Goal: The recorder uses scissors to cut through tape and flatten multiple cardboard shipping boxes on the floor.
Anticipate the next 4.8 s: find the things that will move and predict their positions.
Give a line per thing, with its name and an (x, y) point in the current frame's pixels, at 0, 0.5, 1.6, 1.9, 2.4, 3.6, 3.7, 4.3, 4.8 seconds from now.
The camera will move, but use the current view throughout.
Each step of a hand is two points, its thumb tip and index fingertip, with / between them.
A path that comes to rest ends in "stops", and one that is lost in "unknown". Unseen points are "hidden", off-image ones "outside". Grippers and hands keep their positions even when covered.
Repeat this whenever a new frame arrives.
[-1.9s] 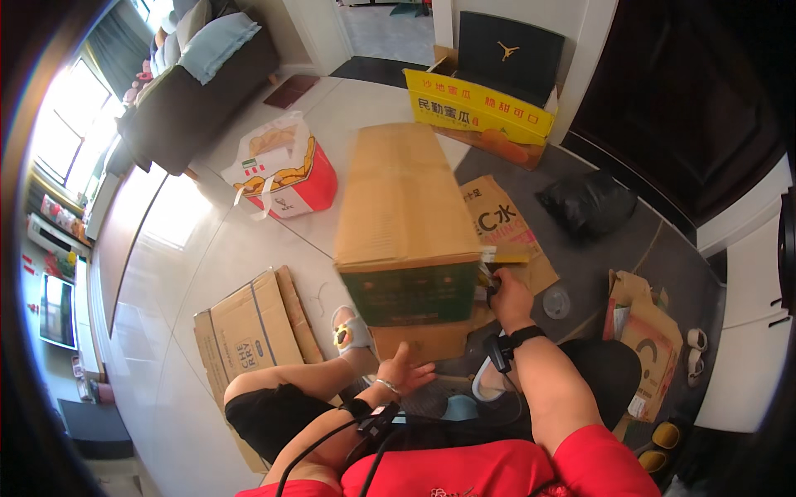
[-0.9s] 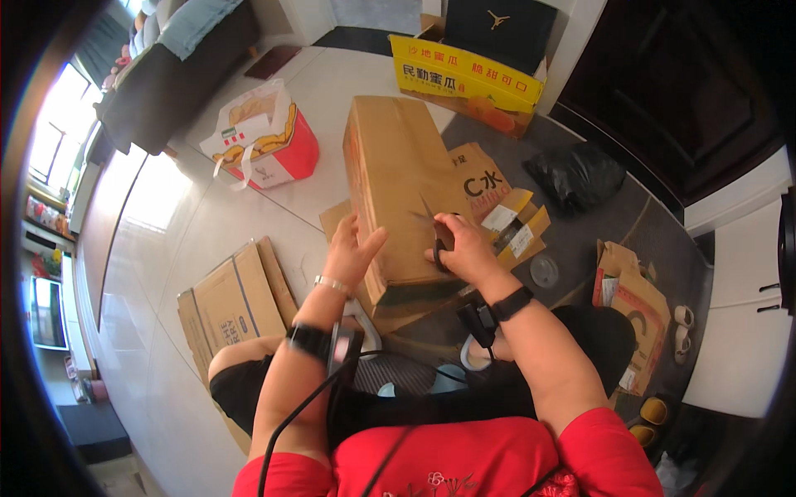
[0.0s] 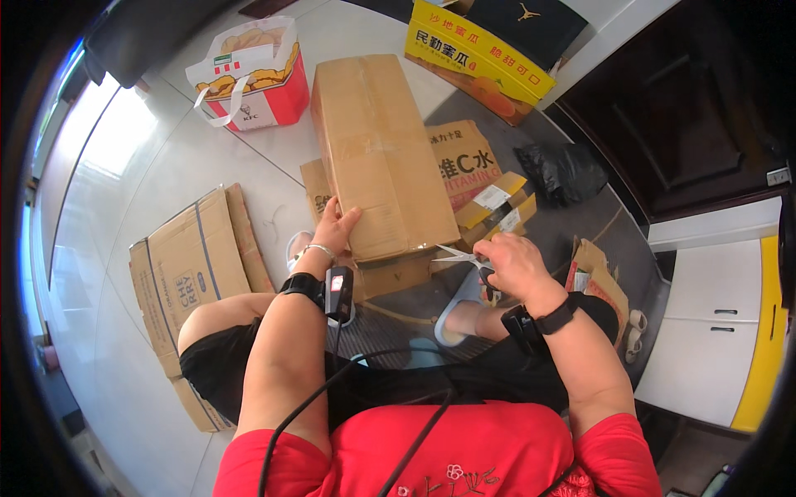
large brown carton with green end: (379, 162) (385, 166) (396, 159) (396, 161) (427, 155) (427, 147) (426, 148) (410, 148) (413, 169)
black-handled scissors: (475, 262) (434, 278) (448, 263) (449, 258) (465, 238) (458, 218) (455, 220) (463, 223) (504, 244)
left hand: (358, 208)/(344, 195) (377, 216)/(362, 210) (392, 209)/(387, 212) (394, 206)/(389, 215) (435, 213)/(430, 172) (414, 189)/(410, 184) (407, 192)/(405, 188) (400, 190)/(400, 183) (425, 230)/(425, 216)
right hand: (492, 270)/(483, 252) (443, 292)/(444, 271) (458, 263)/(437, 266) (461, 261)/(436, 261) (483, 240)/(451, 238) (478, 213)/(441, 221) (476, 213)/(439, 224) (479, 214)/(447, 228) (492, 254)/(504, 250)

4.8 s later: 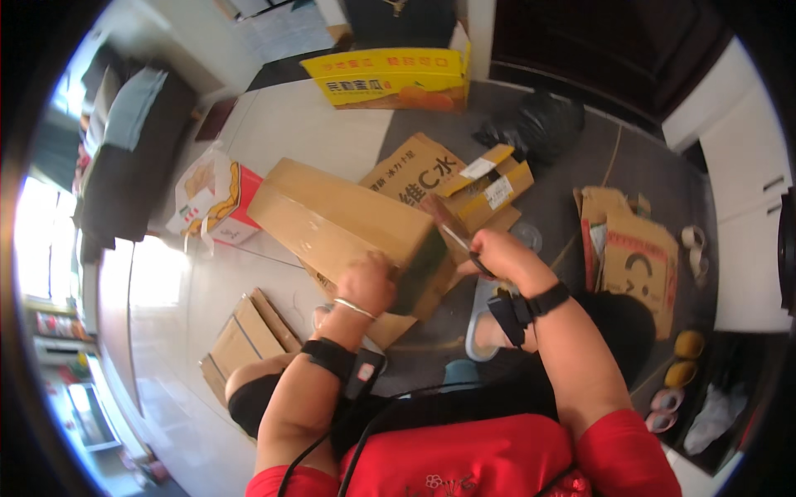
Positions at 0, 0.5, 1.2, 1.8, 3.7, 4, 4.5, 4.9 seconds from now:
large brown carton with green end: (348, 230) (335, 239) (330, 232) (330, 235) (357, 238) (339, 232) (338, 218) (335, 230)
black-handled scissors: (470, 252) (434, 246) (294, 198) (294, 193) (449, 309) (436, 272) (416, 218) (408, 229)
left hand: (385, 277)/(380, 264) (370, 271)/(336, 242) (391, 279)/(355, 243) (390, 283)/(356, 246) (390, 276)/(355, 241) (384, 278)/(353, 244) (399, 272)/(395, 245) (368, 287)/(366, 283)
right hand: (458, 270)/(476, 256) (434, 279)/(431, 221) (285, 203)/(287, 191) (284, 198)/(287, 191) (446, 319)/(453, 299) (403, 245)/(395, 192) (418, 227)/(410, 198) (414, 231)/(412, 197)

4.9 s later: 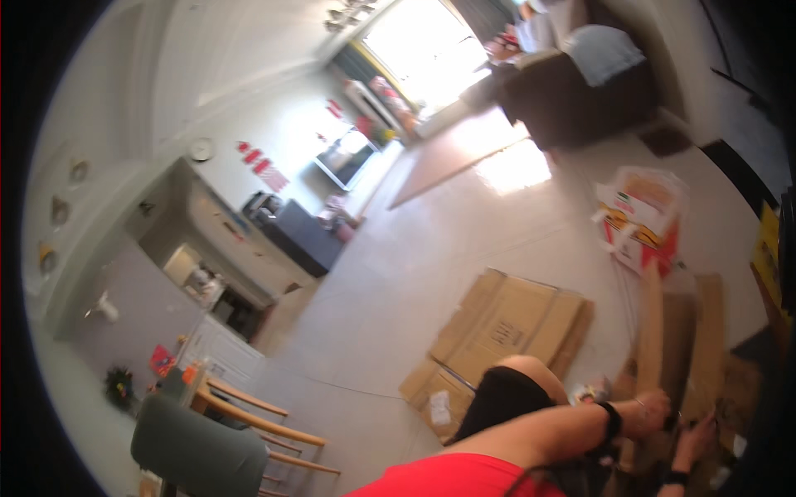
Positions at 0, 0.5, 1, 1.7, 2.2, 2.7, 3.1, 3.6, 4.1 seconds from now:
large brown carton with green end: (678, 360) (662, 370) (653, 395) (724, 386) (694, 318) (666, 345) (657, 343) (670, 327) (698, 335)
black-handled scissors: (692, 425) (681, 429) (701, 441) hidden hidden (693, 475) (656, 482) (684, 468) hidden
left hand: (643, 420)/(645, 416) (619, 428)/(620, 426) (612, 426)/(611, 423) (604, 363)/(609, 362) (571, 344)/(585, 333) (559, 339)/(571, 330) (546, 336)/(560, 322) (540, 329)/(546, 320) (526, 392)/(559, 340)
right hand: (689, 427)/(715, 407) (671, 431)/(707, 407) (703, 443)/(713, 434) unknown

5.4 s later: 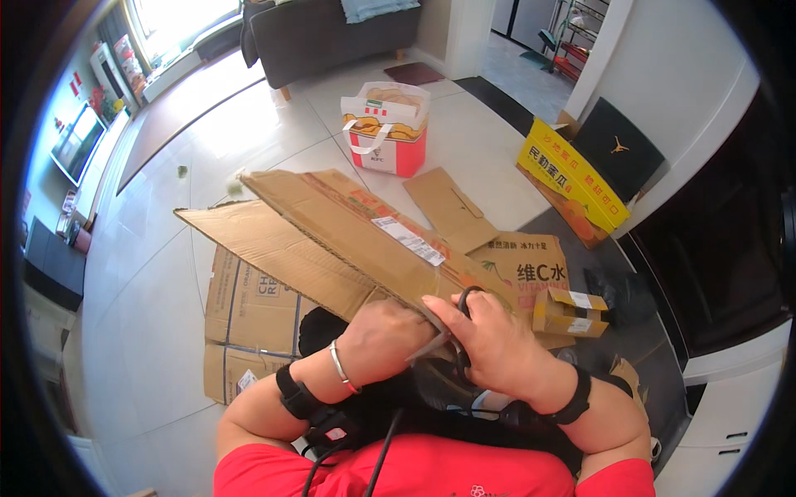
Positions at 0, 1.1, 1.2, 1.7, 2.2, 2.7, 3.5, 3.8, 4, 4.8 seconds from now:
large brown carton with green end: (361, 248) (341, 169) (318, 116) (328, 170) (330, 250) (308, 259) stops
black-handled scissors: (448, 333) (487, 311) (522, 302) (589, 291) (561, 292) (567, 298) (554, 300) (548, 303) stops
plain cardboard insert sheet: (448, 207) (448, 207) (448, 207) (448, 207) (448, 207) (455, 207) (412, 222) (388, 231) (392, 235) (383, 242)
left hand: (422, 337)/(432, 330) (295, 190)/(293, 171) (290, 156)/(280, 142) (266, 147)/(272, 134) (345, 175)/(350, 167) (458, 255)/(439, 256) (413, 261)/(410, 257) (381, 275)/(375, 277) (384, 286)/(377, 288) (367, 286)/(368, 291)
right hand: (464, 345)/(433, 295) (478, 331)/(490, 297) (506, 313)/(518, 283) (579, 297)/(579, 288) (549, 302)/(553, 290) (556, 311)/(557, 302) (546, 316)/(549, 303) (538, 319)/(544, 305) stops

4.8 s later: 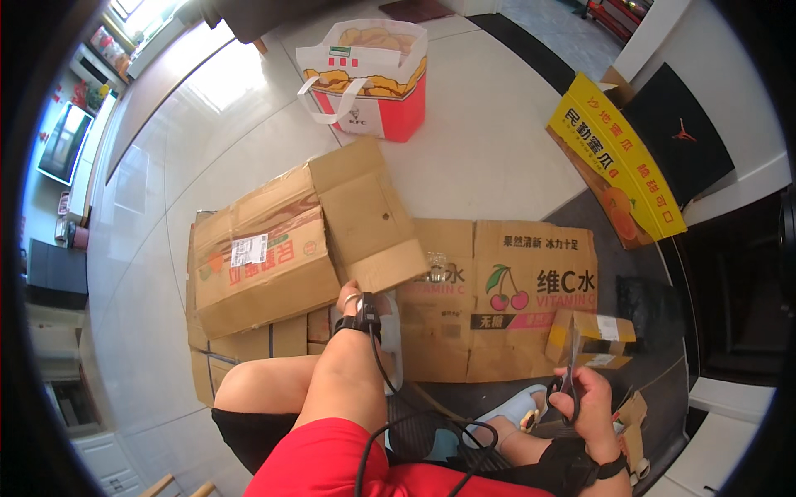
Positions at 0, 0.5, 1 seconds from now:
left hand: (356, 275)/(358, 279) (361, 294)/(358, 297) (344, 282)/(342, 290)

